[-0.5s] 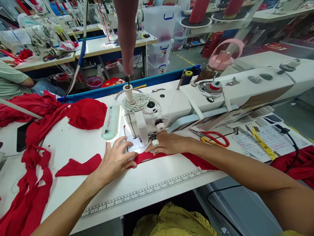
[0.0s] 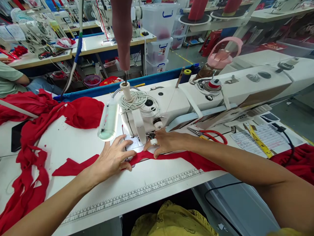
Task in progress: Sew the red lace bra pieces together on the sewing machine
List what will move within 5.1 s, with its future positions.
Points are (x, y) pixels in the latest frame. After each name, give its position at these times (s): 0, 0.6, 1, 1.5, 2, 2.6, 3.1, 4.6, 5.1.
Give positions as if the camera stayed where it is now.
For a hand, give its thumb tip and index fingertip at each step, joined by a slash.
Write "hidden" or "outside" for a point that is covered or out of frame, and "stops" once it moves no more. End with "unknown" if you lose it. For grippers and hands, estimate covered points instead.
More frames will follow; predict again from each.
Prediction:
long red fabric bra strip: (143, 155) (143, 156) (144, 156) (145, 156) (143, 156) (145, 155) (142, 156) (141, 164) (150, 168)
left hand: (131, 165)/(133, 155) (130, 167)/(133, 155) (128, 171)/(133, 155) (128, 170)/(134, 154) (126, 174)/(135, 154) (125, 171)/(135, 153) (125, 173)/(135, 154) (132, 163)/(130, 156) (137, 157)/(137, 147)
right hand: (153, 156)/(143, 149) (153, 156)/(143, 150) (154, 157)/(143, 149) (155, 157)/(143, 149) (156, 158)/(142, 150) (156, 158)/(142, 148) (155, 157)/(142, 150) (138, 167)/(140, 164) (143, 154)/(146, 153)

